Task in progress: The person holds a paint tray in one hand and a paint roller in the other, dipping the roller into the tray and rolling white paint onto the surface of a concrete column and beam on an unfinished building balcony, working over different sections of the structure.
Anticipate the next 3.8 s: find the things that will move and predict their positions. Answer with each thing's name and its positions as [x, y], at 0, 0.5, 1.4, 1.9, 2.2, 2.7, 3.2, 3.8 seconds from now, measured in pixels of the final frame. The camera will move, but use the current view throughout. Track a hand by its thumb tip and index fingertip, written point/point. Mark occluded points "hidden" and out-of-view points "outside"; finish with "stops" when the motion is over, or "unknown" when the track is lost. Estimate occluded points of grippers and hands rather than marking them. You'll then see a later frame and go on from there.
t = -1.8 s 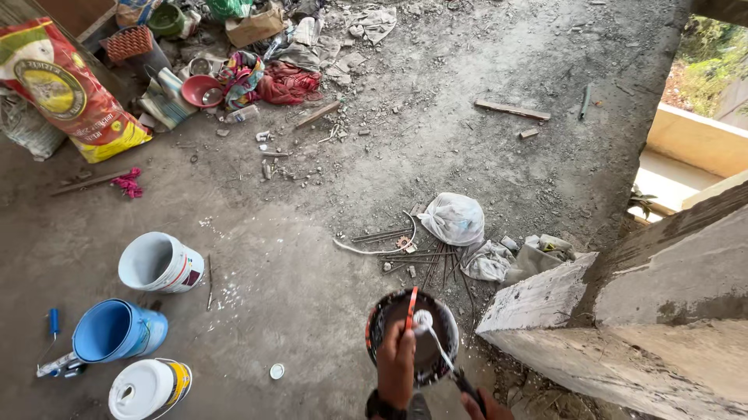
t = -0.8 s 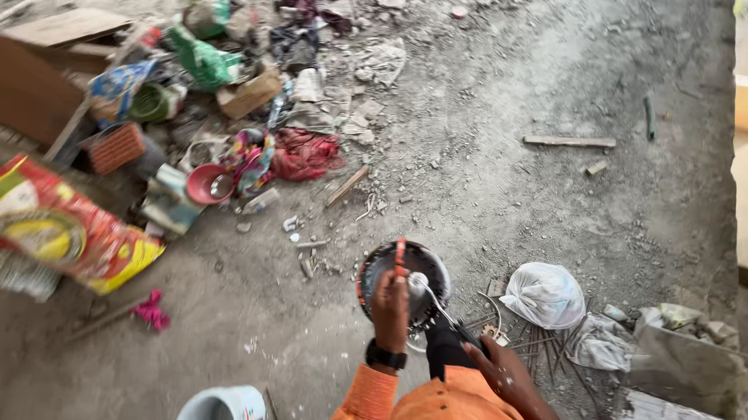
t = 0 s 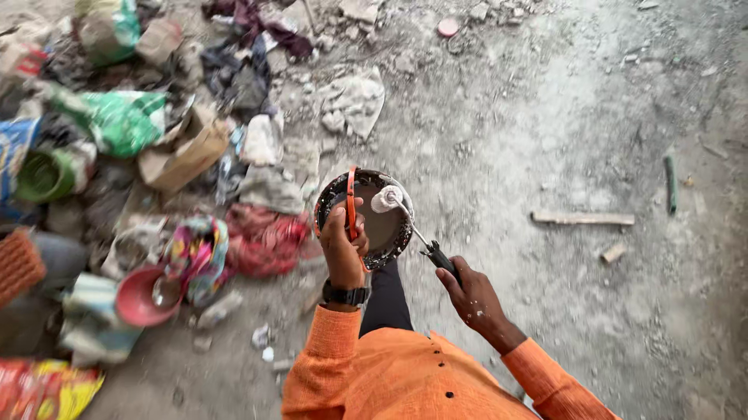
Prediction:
small black paint bucket with orange handle: [363, 219] outside outside outside outside outside outside outside
paint roller with black handle: [418, 236] [394, 9] outside outside outside outside outside outside
left hand: [340, 211]/[359, 202] outside outside outside outside outside outside outside
right hand: [441, 270]/[449, 273] [407, 54]/[414, 69] outside outside outside outside outside outside

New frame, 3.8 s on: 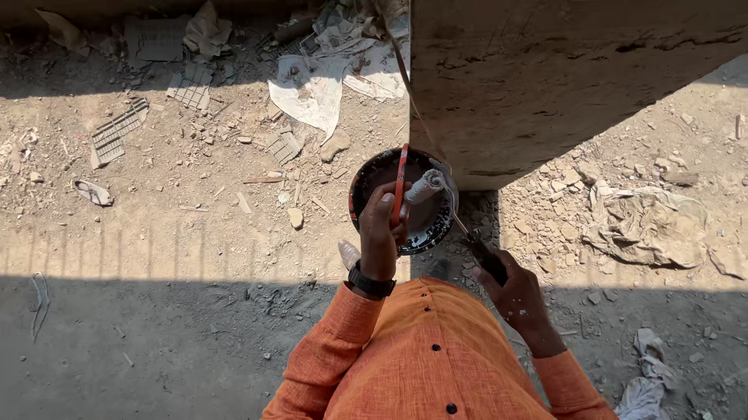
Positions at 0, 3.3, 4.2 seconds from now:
small black paint bucket with orange handle: [404, 201] [421, 219] [430, 204]
paint roller with black handle: [459, 224] [451, 203] [456, 237]
left hand: [386, 193]/[407, 185] [391, 210]/[419, 204] [404, 179]/[433, 177]
right hand: [475, 269]/[486, 259] [536, 353]/[632, 318] [480, 274]/[493, 262]

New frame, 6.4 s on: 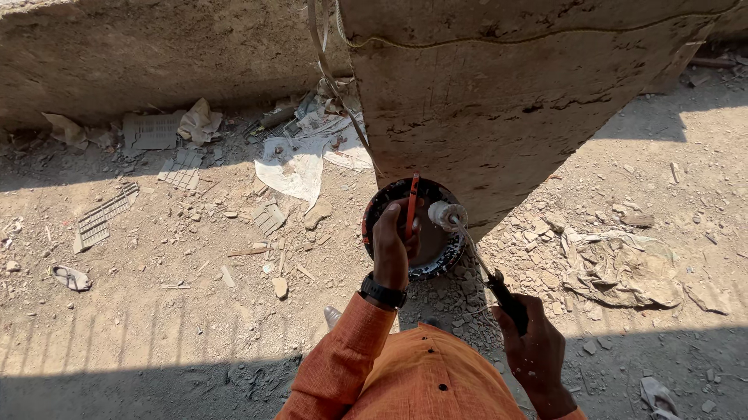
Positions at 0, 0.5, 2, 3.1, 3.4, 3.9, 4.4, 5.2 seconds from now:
small black paint bucket with orange handle: [414, 229] [415, 230] [294, 300] [266, 333] [272, 333] [303, 316] [324, 320] [343, 311]
paint roller with black handle: [480, 259] [489, 245] [470, 11] [438, 81] [437, 95] [456, 51] [516, 56] [499, 98]
left hand: [393, 205]/[420, 203] [394, 206]/[419, 201] [255, 289]/[286, 276] [229, 323]/[258, 310] [236, 321]/[265, 309] [261, 313]/[288, 296] [284, 322]/[308, 303] [309, 311]/[331, 295]
right hand: [497, 308]/[512, 301] [497, 294]/[496, 303] [446, 100]/[441, 99] [421, 138]/[425, 153] [417, 150]/[418, 162] [436, 120]/[440, 126] [490, 122]/[491, 131] [479, 154]/[476, 170]

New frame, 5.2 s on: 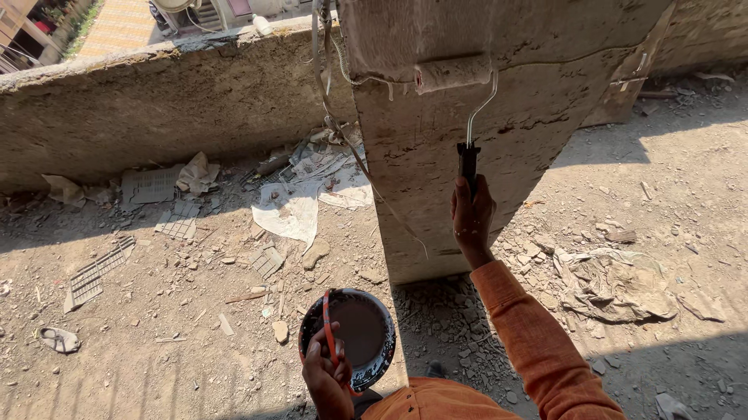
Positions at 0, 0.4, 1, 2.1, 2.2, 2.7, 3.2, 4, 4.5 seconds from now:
small black paint bucket with orange handle: [347, 339] [353, 343] [350, 340] [349, 333] [350, 334] [352, 338] [333, 336] [346, 333] [328, 346]
paint roller with black handle: [470, 128] [510, 41] [523, 112] [540, 61] [519, 110] [499, 24] outside outside outside
left hand: [313, 342]/[334, 325] [316, 346]/[338, 330] [318, 337]/[339, 322] [318, 330]/[338, 320] [317, 331]/[338, 321] [314, 339]/[335, 327] [301, 343]/[319, 327] [310, 335]/[330, 322] [297, 351]/[316, 335]
right hand: [459, 176]/[459, 191] [492, 87]/[485, 104] [512, 157]/[506, 170] [523, 117]/[516, 134] [508, 158]/[503, 174] [483, 81]/[480, 104] outside outside/[463, 3] outside

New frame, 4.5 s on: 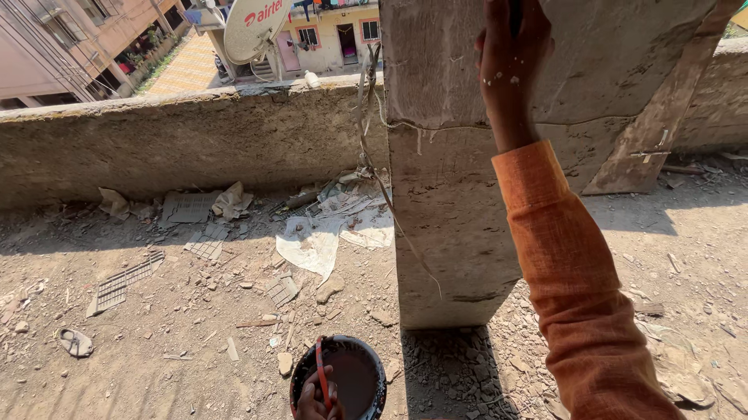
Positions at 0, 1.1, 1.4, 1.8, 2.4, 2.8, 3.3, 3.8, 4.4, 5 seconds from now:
small black paint bucket with orange handle: [339, 380] [297, 370] [288, 372] [297, 380] [293, 391] [293, 396] [289, 397] [289, 397] [294, 397] [334, 376]
paint roller with black handle: [515, 16] [457, 9] [442, 82] [441, 86] [441, 170] [438, 198] [440, 179] [449, 163] [468, 238] [490, 168]
left hand: [309, 381]/[329, 368] [268, 366]/[291, 356] [260, 366]/[283, 355] [263, 373]/[287, 362] [266, 381]/[289, 373] [259, 387]/[282, 377] [258, 388]/[281, 377] [256, 388]/[280, 377] [264, 390]/[287, 380] [296, 376]/[318, 365]
right hand: outside outside [428, 125]/[429, 143] [426, 127]/[426, 146] [429, 206]/[430, 219] [429, 232]/[428, 244] [426, 215]/[427, 230] [435, 201]/[434, 217] [460, 269]/[462, 280] [479, 213]/[480, 224]

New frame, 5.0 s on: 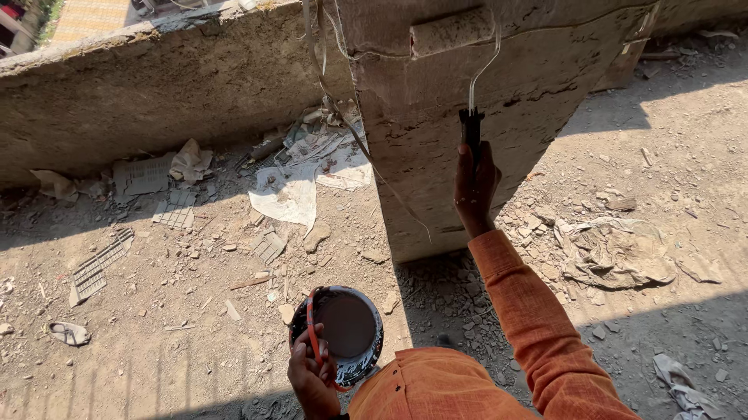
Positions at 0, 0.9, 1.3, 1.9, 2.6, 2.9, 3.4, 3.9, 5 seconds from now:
small black paint bucket with orange handle: [337, 335] [348, 347] [361, 342] [370, 345] [372, 342] [376, 345] [371, 349] [379, 343] [356, 331]
paint roller with black handle: [472, 92] [512, 89] [511, 148] [573, 60] [591, 89] [606, 80] [605, 121] [652, 31] outside
left hand: [299, 344]/[318, 327] [312, 362]/[327, 341] [321, 356]/[337, 336] [329, 359]/[346, 338] [332, 355]/[349, 336] [332, 359]/[350, 339] [333, 358]/[349, 339] [338, 353]/[354, 335] [316, 333]/[336, 313]
right hand: [464, 147]/[465, 158] [498, 136]/[494, 148] [507, 187]/[506, 202] [561, 103]/[550, 114] [577, 128]/[563, 146] [592, 114]/[577, 131] [595, 155]/[579, 175] [640, 51]/[615, 77] outside/[669, 13]

